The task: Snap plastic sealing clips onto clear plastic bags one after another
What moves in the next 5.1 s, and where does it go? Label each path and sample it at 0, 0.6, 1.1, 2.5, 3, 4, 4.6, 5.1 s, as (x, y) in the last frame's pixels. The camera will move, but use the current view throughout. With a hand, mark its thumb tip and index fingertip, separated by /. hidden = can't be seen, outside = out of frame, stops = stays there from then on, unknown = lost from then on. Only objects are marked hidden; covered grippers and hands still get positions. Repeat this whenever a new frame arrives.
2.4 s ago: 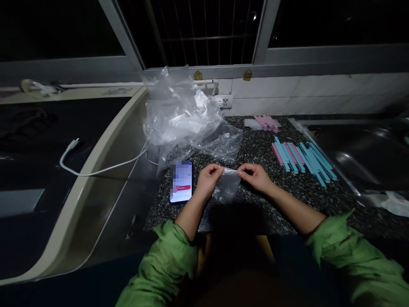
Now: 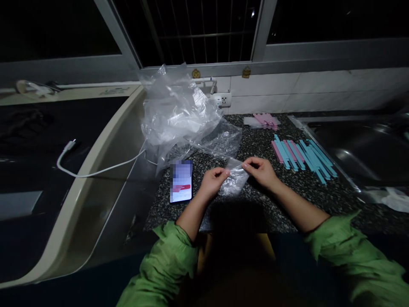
small clear plastic bag: (234, 177) (240, 170) (237, 174) (226, 173) (227, 175) (230, 181) (225, 183) (226, 184)
pink sealing clip: (277, 152) (277, 152) (277, 152) (277, 152) (277, 152) (255, 149) (229, 163) (230, 166)
left hand: (233, 171)/(229, 176) (236, 175)/(232, 179) (222, 168)/(217, 166) (221, 163)/(221, 164) (222, 163)/(219, 164) (231, 174)/(228, 172) (228, 170)/(225, 171) (229, 169)/(229, 169)
right hand: (241, 165)/(243, 168) (249, 158)/(250, 161) (245, 162)/(247, 164) (231, 178)/(235, 180) (263, 155)/(262, 156) (260, 155)/(264, 156) (239, 169)/(239, 167) (240, 171)/(239, 169)

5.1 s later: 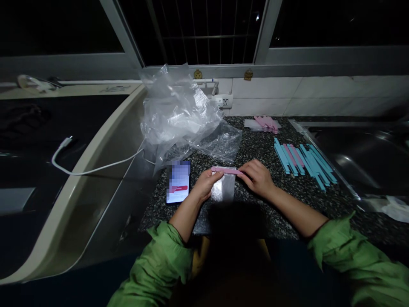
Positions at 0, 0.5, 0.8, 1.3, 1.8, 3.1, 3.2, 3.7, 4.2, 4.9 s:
left hand: (227, 172)/(227, 172) (231, 175)/(230, 174) (230, 177)/(229, 174) (221, 164)/(227, 174) (223, 165)/(226, 175) (221, 163)/(223, 173) stops

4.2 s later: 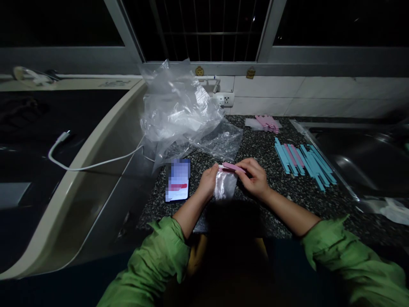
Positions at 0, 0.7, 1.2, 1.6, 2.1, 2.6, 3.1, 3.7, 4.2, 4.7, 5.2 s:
small clear plastic bag: (225, 183) (225, 183) (224, 182) (223, 181) (222, 181) (221, 179) (220, 179) (218, 178) (219, 179) (220, 179) (207, 175)
pink sealing clip: (234, 168) (237, 167) (238, 167) (239, 168) (243, 168) (245, 166) (245, 165) (245, 166) (245, 167) (244, 168) (227, 164)
left hand: (221, 162)/(223, 172) (221, 160)/(222, 172) (219, 160)/(221, 171) (217, 160)/(219, 171) (215, 159)/(217, 170) (213, 158)/(216, 169) (210, 157)/(213, 168) (209, 157)/(213, 168) (209, 158)/(213, 169) (210, 159)/(214, 170) (197, 156)/(201, 169)
right hand: (237, 170)/(234, 167) (241, 169)/(238, 165) (244, 168)/(241, 164) (248, 166)/(246, 162) (251, 165)/(250, 160) (255, 164)/(256, 159) (257, 163)/(257, 160) (260, 164)/(260, 160) (260, 166)/(259, 162) (244, 172)/(245, 163) (228, 164)/(227, 163)

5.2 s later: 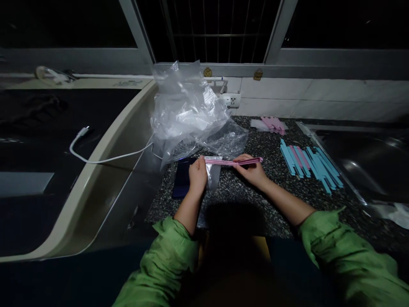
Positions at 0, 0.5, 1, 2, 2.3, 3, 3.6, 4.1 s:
small clear plastic bag: (213, 173) (216, 174) (220, 173) (229, 173) (229, 174) (229, 174) (226, 174) (226, 177)
pink sealing clip: (233, 163) (237, 163) (242, 163) (248, 161) (246, 163) (245, 164) (242, 167) (241, 168)
left hand: (204, 155)/(207, 167) (206, 155)/(209, 168) (216, 158)/(219, 163) (231, 171)/(229, 166) (231, 172)/(229, 166) (232, 171)/(229, 169) (230, 169)/(229, 168) (228, 167)/(227, 170)
right hand: (234, 163)/(232, 163) (236, 165)/(235, 163) (240, 165)/(240, 163) (246, 161)/(246, 160) (244, 164)/(243, 164) (243, 166)/(243, 165) (241, 167)/(240, 166) (239, 169)/(239, 167)

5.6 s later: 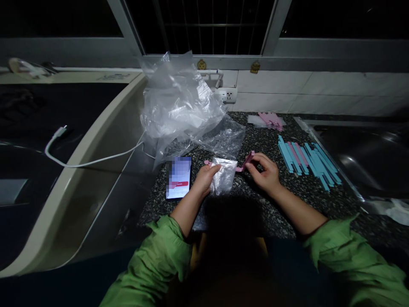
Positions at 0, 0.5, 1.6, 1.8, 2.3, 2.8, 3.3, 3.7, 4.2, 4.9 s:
small clear plastic bag: (224, 176) (225, 177) (225, 180) stops
pink sealing clip: (239, 168) (238, 166) (227, 166) (227, 166) (227, 167) (226, 168) (226, 167) (229, 168) stops
left hand: (225, 165)/(224, 169) (227, 168)/(227, 172) (226, 168)/(223, 175) (226, 169)/(224, 176) (228, 170)/(227, 176) (229, 172)/(229, 176) (228, 167)/(227, 170) (225, 165)/(223, 170) (225, 164)/(223, 167) (223, 165)/(222, 171)
right hand: (247, 163)/(246, 162) (242, 167)/(241, 163) (231, 170)/(229, 166) (230, 170)/(228, 167) (231, 170)/(228, 168) (231, 171)/(228, 168) (230, 171)/(227, 169) (232, 171)/(231, 164) (233, 172)/(232, 172) (232, 173)/(231, 172)

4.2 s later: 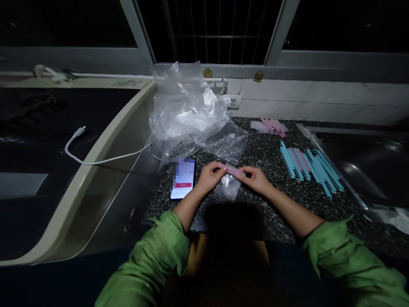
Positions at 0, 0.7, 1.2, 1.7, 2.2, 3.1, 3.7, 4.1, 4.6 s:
small clear plastic bag: (231, 185) (228, 185) (228, 184) (234, 176) (234, 177) (229, 177) (222, 174) (224, 175) (225, 177)
pink sealing clip: (234, 171) (232, 171) (232, 170) (238, 164) (237, 165) (230, 161) (215, 159) (225, 162) (226, 164)
left hand: (228, 167)/(226, 170) (226, 167)/(225, 174) (226, 166)/(225, 170) (230, 172)/(227, 179) (231, 172)/(228, 174) (223, 163)/(221, 165) (210, 161)/(208, 162) (219, 164)/(216, 165) (227, 169)/(224, 167)
right hand: (235, 175)/(235, 175) (235, 176)/(234, 175) (234, 175)/(234, 175) (242, 169)/(242, 169) (241, 169)/(241, 170) (236, 174)/(241, 177) (235, 174)/(235, 174) (243, 167)/(242, 161) (240, 169)/(239, 166)

